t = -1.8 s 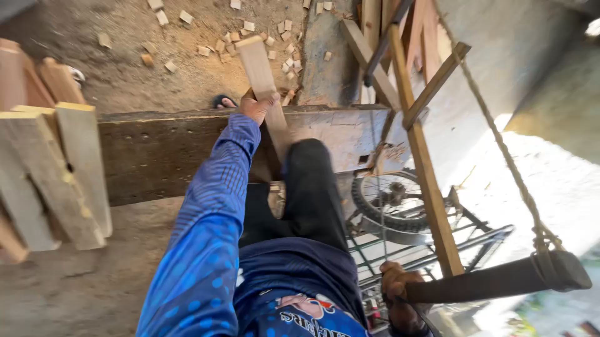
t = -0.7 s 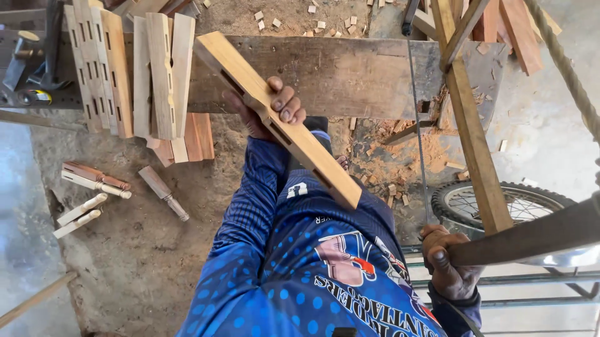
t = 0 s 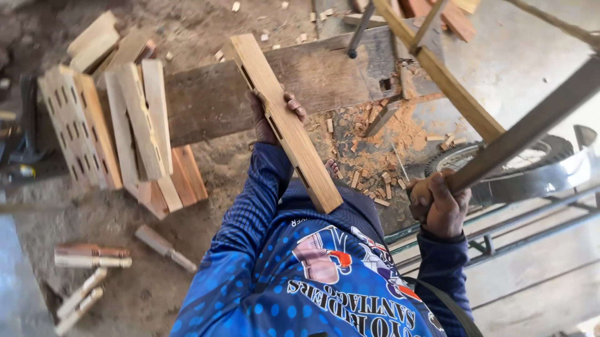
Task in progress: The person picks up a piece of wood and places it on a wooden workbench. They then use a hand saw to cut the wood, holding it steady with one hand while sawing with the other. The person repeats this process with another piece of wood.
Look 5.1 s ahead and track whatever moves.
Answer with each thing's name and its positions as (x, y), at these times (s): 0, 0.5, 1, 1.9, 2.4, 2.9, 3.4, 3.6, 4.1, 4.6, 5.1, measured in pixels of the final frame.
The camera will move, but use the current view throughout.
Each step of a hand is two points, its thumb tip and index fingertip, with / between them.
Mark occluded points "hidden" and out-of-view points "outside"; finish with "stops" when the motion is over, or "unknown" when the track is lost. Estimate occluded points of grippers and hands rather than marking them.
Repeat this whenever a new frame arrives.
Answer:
light wooden slat with mortise slots: (285, 124) (287, 121) (288, 138) (281, 173) (279, 164) (264, 165) (257, 110) (260, 104) (261, 89) stops
wooden frame bow saw: (442, 77) (447, 98) (470, 75) (502, 16) (476, 41) (435, 73) (465, 80) (464, 65) (458, 10) (402, 21) (377, 70)
left hand: (245, 96)/(281, 88) (264, 97)/(288, 88) (263, 120)/(272, 120) (256, 171)/(260, 172) (257, 160)/(263, 166) (255, 155)/(258, 161) (249, 107)/(260, 116) (251, 102)/(255, 115) (279, 157)/(292, 163) (352, 145)/(367, 116) (383, 153)/(381, 147)
right hand: (440, 173)/(435, 192) (429, 183)/(421, 200) (454, 176)/(447, 191) (512, 122)/(506, 137) (476, 141)/(468, 155) (445, 169)/(436, 189) (492, 188)/(468, 202) (501, 171)/(474, 191) (481, 121)/(465, 136) (384, 153)/(394, 157) outside

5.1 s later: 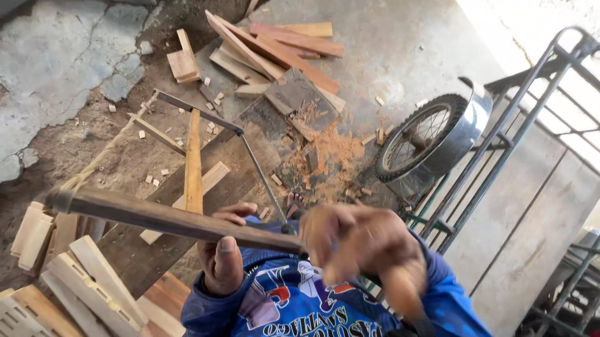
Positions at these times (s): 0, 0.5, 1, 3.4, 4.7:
light wooden slat with mortise slots: (182, 205) (182, 205) (182, 205) (238, 168) (229, 166)
wooden frame bow saw: (193, 164) (208, 152) (221, 137) (307, 3) (223, 90)
left hand: (227, 238)/(240, 219) (224, 229)/(237, 209) (223, 221)/(239, 205) (233, 176)/(232, 167) (245, 156)/(237, 161)
right hand: (419, 303)/(337, 286) outside (391, 241)/(379, 233) (491, 109)/(507, 116) (253, 147)/(261, 140)

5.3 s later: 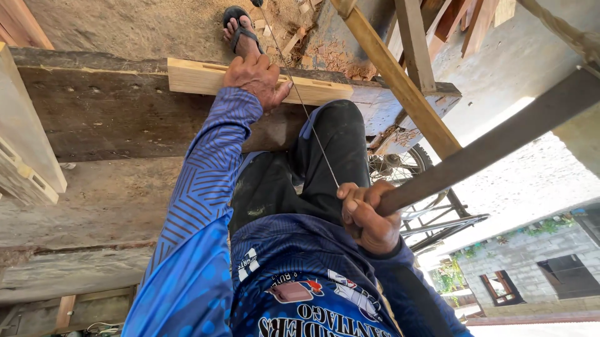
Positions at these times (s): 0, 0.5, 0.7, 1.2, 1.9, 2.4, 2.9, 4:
wooden frame bow saw: (394, 73) (414, 96) (414, 93) (405, 91) (397, 72) (396, 67) (370, 37) (394, 82)
left hand: (290, 85)/(270, 72) (292, 86)/(271, 74) (292, 87)/(274, 72) (290, 87)/(271, 72) (292, 88)/(271, 76) (294, 86)/(273, 73) (294, 88)/(274, 75) (278, 70)/(251, 66)
right hand: (356, 203)/(374, 208) (374, 241)/(395, 245) (381, 244)/(402, 249) (366, 227)/(385, 232) (357, 193)/(375, 196) (356, 186)/(372, 190) (328, 140)/(343, 144) (365, 211)/(381, 222)

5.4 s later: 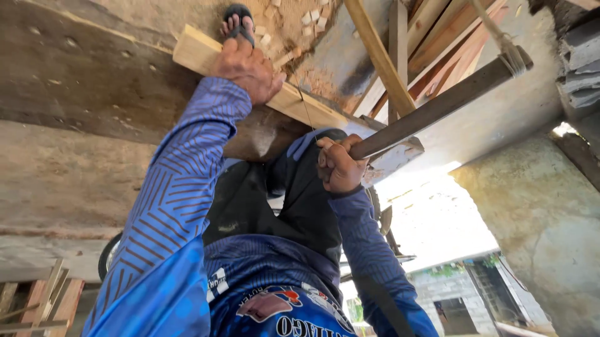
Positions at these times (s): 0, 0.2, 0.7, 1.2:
wooden frame bow saw: (377, 51) (374, 45) (363, 46) (371, 49)
left hand: (282, 76)/(257, 64) (278, 72)/(263, 58) (225, 17)/(215, 30) (220, 10)/(212, 24)
right hand: (331, 148)/(340, 157) (332, 145)/(343, 154) (339, 162)/(351, 173) (340, 159)/(346, 169)

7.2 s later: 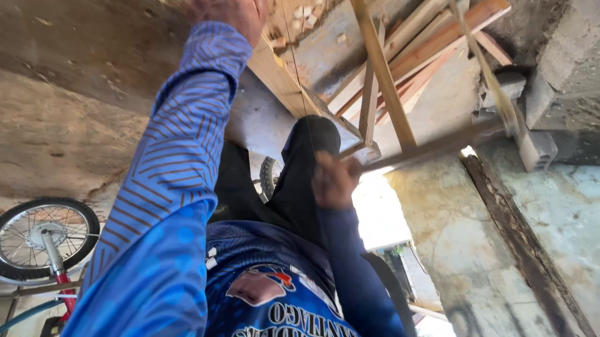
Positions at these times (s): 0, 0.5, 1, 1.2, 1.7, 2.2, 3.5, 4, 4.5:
light wooden slat with mortise slots: hidden hidden (255, 68) (255, 68) (255, 68) (255, 68) (294, 78) (350, 63) (350, 63)
wooden frame bow saw: (381, 67) (383, 74) (379, 56) (385, 59) (385, 81) (380, 84) (391, 71) (401, 110) (407, 110)
right hand: (331, 172)/(337, 178) (363, 175)/(350, 193) (356, 136)/(345, 151) (363, 145)/(349, 160) (326, 200)/(331, 203) (334, 183)/(338, 190) (371, 147)/(347, 159) (370, 220)/(354, 233) (325, 242)/(339, 241)

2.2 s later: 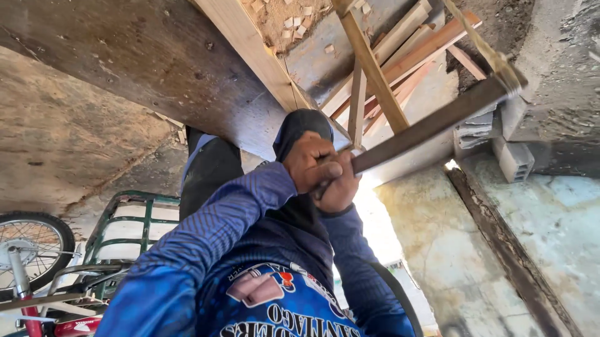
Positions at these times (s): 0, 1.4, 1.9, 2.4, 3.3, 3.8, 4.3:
light wooden slat with mortise slots: (253, 49) (298, 41) (357, 6) stops
wooden frame bow saw: (372, 69) (381, 58) (392, 96) (398, 95) (405, 103) (393, 101) (387, 87)
left hand: (344, 180)/(332, 174) (348, 42)/outside (379, 237)/(368, 220) (380, 245)/(352, 229) (374, 244)/(367, 236) (369, 217)/(350, 208) (360, 193)/(342, 184)
right hand: (330, 170)/(334, 177) (365, 133)/(342, 146) (366, 208)/(351, 222) (323, 229)/(337, 227) (346, 164)/(337, 169) (345, 198)/(345, 203) (322, 197)/(333, 197)

